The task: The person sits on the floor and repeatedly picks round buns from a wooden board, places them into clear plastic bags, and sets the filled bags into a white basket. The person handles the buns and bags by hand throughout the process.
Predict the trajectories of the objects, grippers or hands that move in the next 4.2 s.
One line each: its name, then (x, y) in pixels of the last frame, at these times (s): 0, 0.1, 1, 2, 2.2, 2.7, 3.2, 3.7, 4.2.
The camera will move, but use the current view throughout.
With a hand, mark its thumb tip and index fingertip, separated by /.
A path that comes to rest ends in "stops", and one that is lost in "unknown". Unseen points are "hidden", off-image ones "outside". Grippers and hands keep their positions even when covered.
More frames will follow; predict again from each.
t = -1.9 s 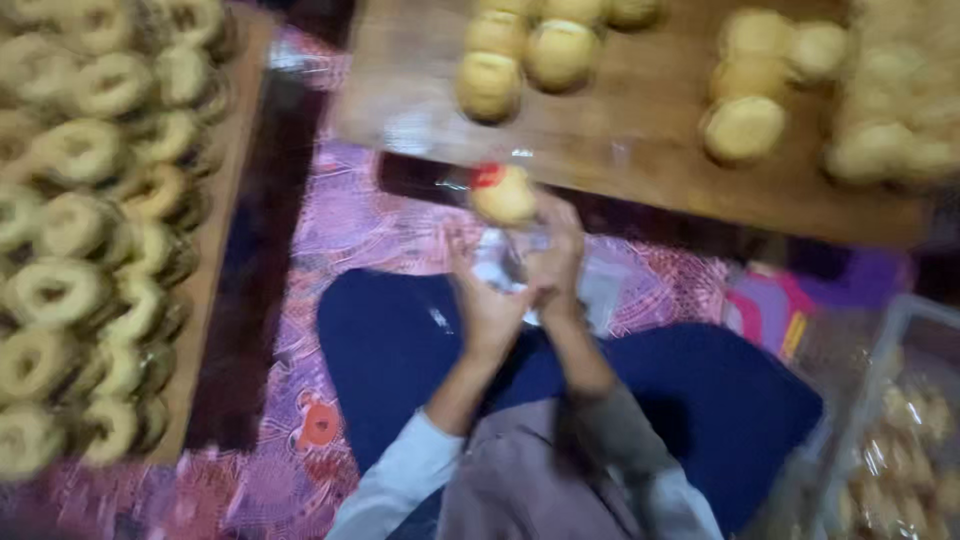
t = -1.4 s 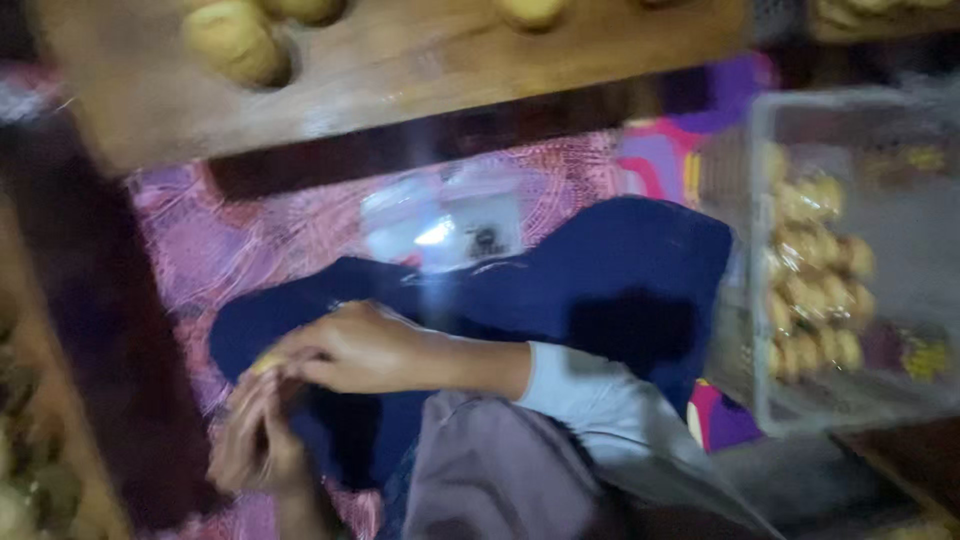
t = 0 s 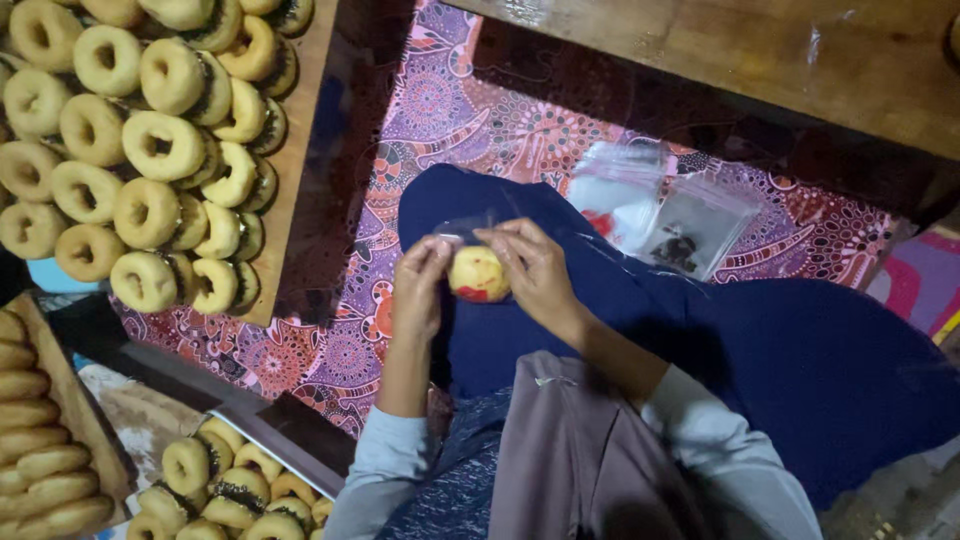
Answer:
round golden bun: (478, 273) (484, 260) (769, 234) hidden hidden (761, 262) stops
round golden bun: outside outside outside outside outside (634, 96) (598, 102) (468, 290) (476, 298)
clear plastic bag with red logo: (477, 264) (482, 254) (765, 232) hidden hidden (758, 261) stops
clear plastic bag with red logo: hidden hidden (631, 183) (629, 46) (573, 34) (629, 68) (608, 118) (453, 280) (457, 290)
left hand: (451, 245)/(459, 245) (450, 239)/(453, 243) (616, 189)/(622, 176) (603, 20)/outside (524, 7)/outside (538, 48)/outside (616, 199)/(614, 168) (422, 251)/(428, 246) (429, 273)/(435, 263)
right hand: (497, 240)/(484, 231) (509, 222)/(499, 226) (809, 207)/(815, 194) (714, 17)/(702, 7) outside (626, 113)/(674, 40) (596, 139)/(633, 81) (466, 275)/(463, 262) (524, 241)/(532, 221)

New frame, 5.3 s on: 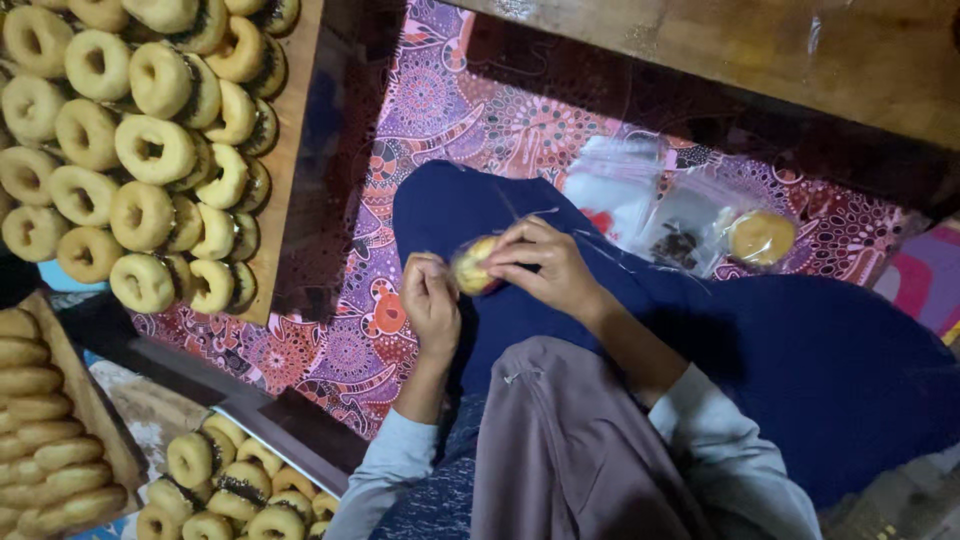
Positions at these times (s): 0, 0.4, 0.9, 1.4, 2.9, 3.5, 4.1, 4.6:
round golden bun: (478, 266) (478, 249) (486, 291) (476, 329) (743, 246) stops
round golden bun: outside outside outside outside outside outside outside (556, 85)
clear plastic bag with red logo: (478, 262) (476, 249) (487, 290) (476, 321) (741, 244) stops
clear plastic bag with red logo: hidden hidden hidden hidden (630, 178) (629, 83) (497, 25) (544, 63)
left hand: (433, 258)/(444, 274) (434, 234)/(441, 253) (434, 277)/(436, 293) (427, 264)/(433, 291) (625, 195)/(627, 174) (602, 125)/(574, 75) (447, 26)/(476, 3) (472, 64)/(535, 5)
right hand: (487, 270)/(481, 252) (498, 238)/(488, 229) (546, 258)/(541, 259) (494, 334)/(480, 295) (643, 174)/(659, 150) (627, 133)/(638, 67) outside (565, 131)/(599, 55)

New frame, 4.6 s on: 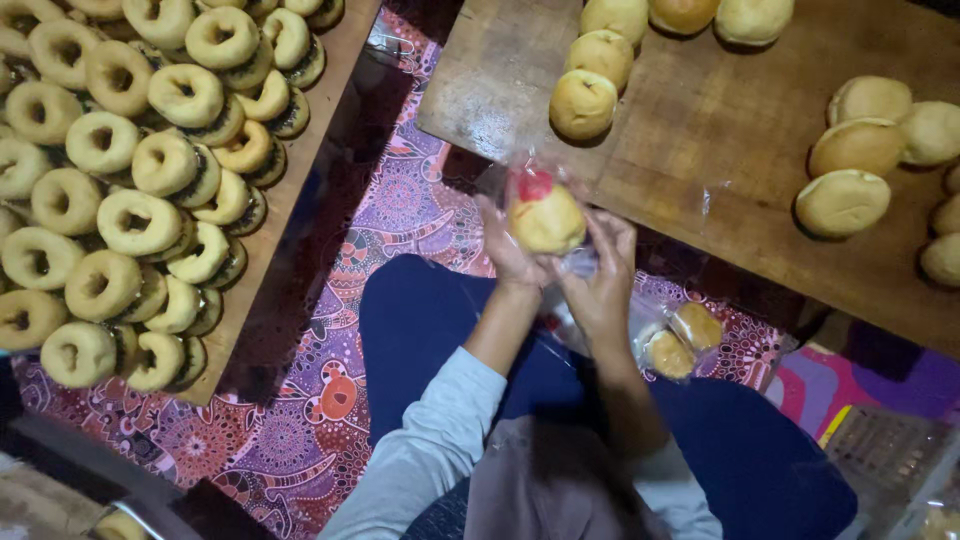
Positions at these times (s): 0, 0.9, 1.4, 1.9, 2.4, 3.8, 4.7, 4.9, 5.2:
round golden bun: (696, 326) (696, 326) (696, 326) (696, 326) (696, 326) (696, 352) (717, 378) (852, 456) outside
round golden bun: (669, 354) (669, 354) (669, 354) (669, 354) (669, 354) (682, 356) (692, 379) (823, 455) outside
round golden bun: (546, 218) (423, 414) (424, 416) (427, 327) (437, 361) (710, 347) (757, 384) (903, 464) outside
clear plastic bag with red logo: (696, 326) (696, 326) (696, 326) (696, 326) (696, 326) (696, 352) (716, 378) (851, 456) outside
clear plastic bag with red logo: (666, 351) (666, 351) (666, 351) (666, 351) (666, 351) (680, 356) (688, 378) (818, 453) outside
clear plastic bag with red logo: (540, 202) (438, 382) (448, 378) (438, 310) (446, 342) (699, 344) (723, 369) (861, 445) outside
left hand: (482, 193)/(535, 159) (411, 359)/(416, 356) (409, 375)/(416, 361) (430, 353)/(407, 318) (409, 317)/(427, 314) (688, 330)/(664, 318) (717, 360)/(718, 342) (856, 416)/(839, 396) (780, 444)/(775, 418)
right hand: (552, 255)/(584, 206) (451, 378)/(461, 371) (483, 323)/(480, 294) (459, 357)/(459, 329) (457, 331)/(452, 321) (705, 345)/(705, 337) (748, 386)/(766, 354) (849, 473)/(881, 441) outside

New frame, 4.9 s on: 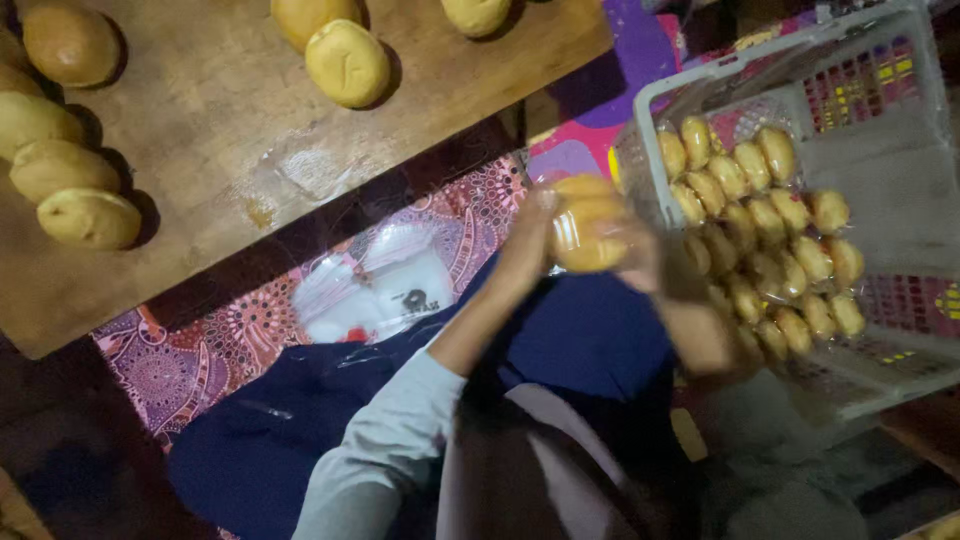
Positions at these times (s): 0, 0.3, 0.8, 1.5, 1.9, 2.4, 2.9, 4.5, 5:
round golden bun: (588, 222) (799, 105) hidden hidden hidden hidden hidden hidden hidden
round golden bun: (588, 234) (784, 121) hidden hidden hidden hidden hidden hidden hidden
round golden bun: (586, 207) (798, 101) hidden hidden hidden hidden hidden hidden hidden
clear plastic bag with red logo: (588, 222) (799, 105) hidden hidden hidden hidden hidden hidden hidden
clear plastic bag with red logo: (588, 234) (784, 120) hidden hidden hidden hidden hidden hidden hidden
clear plastic bag with red logo: (586, 207) (798, 101) hidden hidden hidden hidden hidden hidden hidden
clear plastic bag with red logo: hidden hidden hidden (331, 291) (342, 289) (344, 293) (333, 294) (342, 291) (263, 327)
left hand: (555, 195)/(559, 180) (560, 257)/(553, 236) (375, 332)/(372, 328) (355, 321)/(339, 310) (345, 313)/(334, 305) (338, 319)/(320, 306) (335, 319)/(321, 312) (362, 306)/(364, 291) (217, 310)/(181, 298)
right hand: (586, 242)/(594, 189) (777, 129)/(803, 91) (725, 131)/(786, 87) (782, 140)/(813, 131) (778, 124)/(806, 112) (749, 101)/(768, 101) (715, 129)/(753, 113) (538, 212)/(560, 122) (272, 319)/(244, 298)

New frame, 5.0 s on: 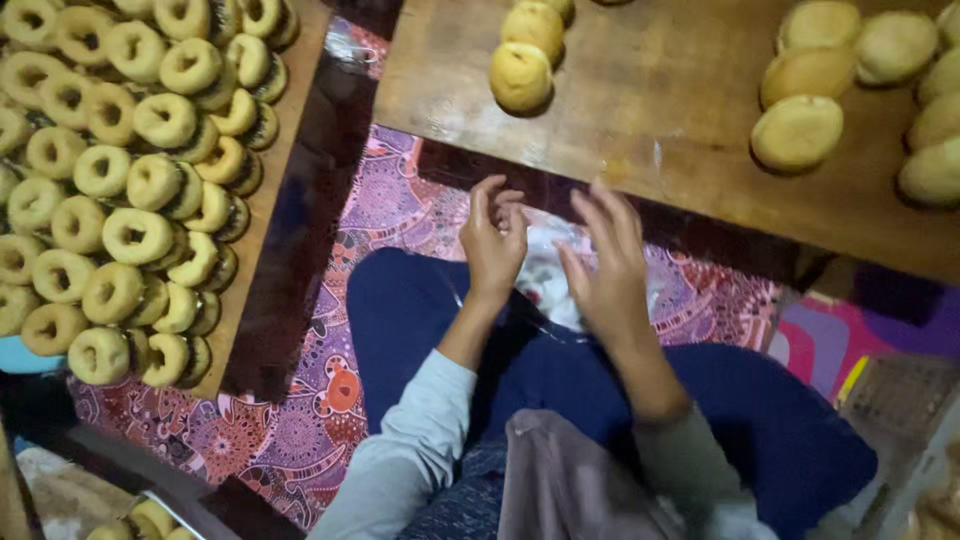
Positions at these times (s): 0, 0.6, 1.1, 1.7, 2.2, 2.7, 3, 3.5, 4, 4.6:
round golden bun: outside outside outside (789, 282) (613, 192) (543, 220) (436, 333) (417, 358) (443, 340) (446, 331)
clear plastic bag with red logo: (537, 247) (516, 244) (569, 228) (606, 199) (611, 165) (531, 235) (425, 323) (391, 358) (421, 332) (445, 325)
left hand: (522, 208)/(511, 180) (492, 215)/(489, 212) (547, 195)/(555, 198) (568, 170)/(592, 170) (601, 217)/(621, 195) (551, 312)/(541, 275) (396, 326)/(400, 321) (378, 336)/(381, 326) (374, 332)/(374, 316) (412, 334)/(413, 349)
right hand: (573, 256)/(579, 227) (590, 221)/(586, 219) (821, 158)/(882, 129) (818, 268)/(834, 224) (603, 226)/(652, 185) (532, 254)/(547, 212) (439, 336)/(441, 331) (392, 325)/(374, 301) (447, 338)/(440, 316) (467, 320)/(472, 319)

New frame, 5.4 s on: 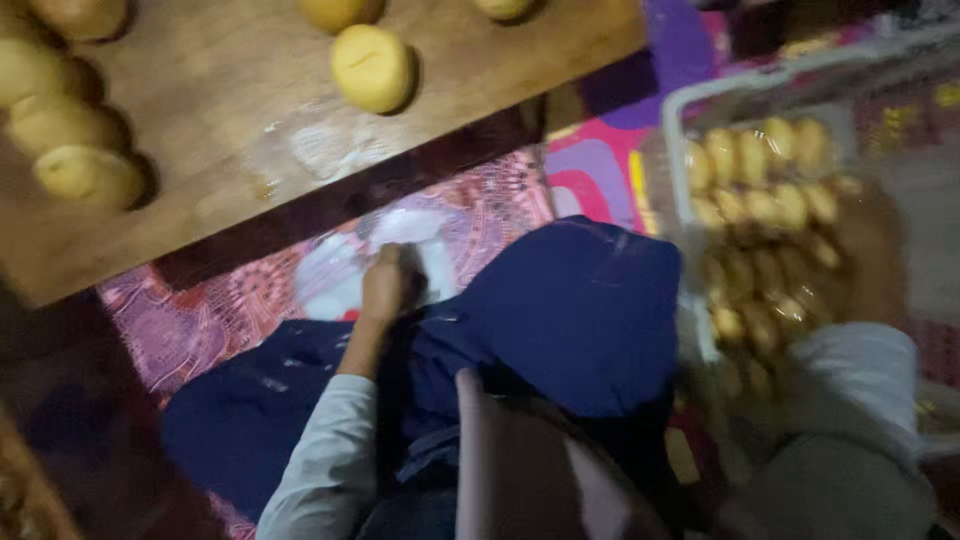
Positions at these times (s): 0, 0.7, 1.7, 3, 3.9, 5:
round golden bun: (89, 175) (89, 175) (177, 305) (262, 494) (256, 459) (285, 443)
clear plastic bag with dark logo: (417, 252) (363, 271) (175, 282) (264, 461) (264, 445) (290, 436)
left hand: (414, 266)/(406, 252) (331, 230)/(295, 209) (135, 304)/(123, 277) (230, 465)/(238, 455) (208, 473)/(217, 449) (255, 470)/(274, 484)
right hand: (849, 157)/(913, 131) (375, 249)/(351, 237) (208, 303)/(199, 235) (272, 451)/(278, 438) (291, 419)/(281, 409) (292, 398)/(306, 399)

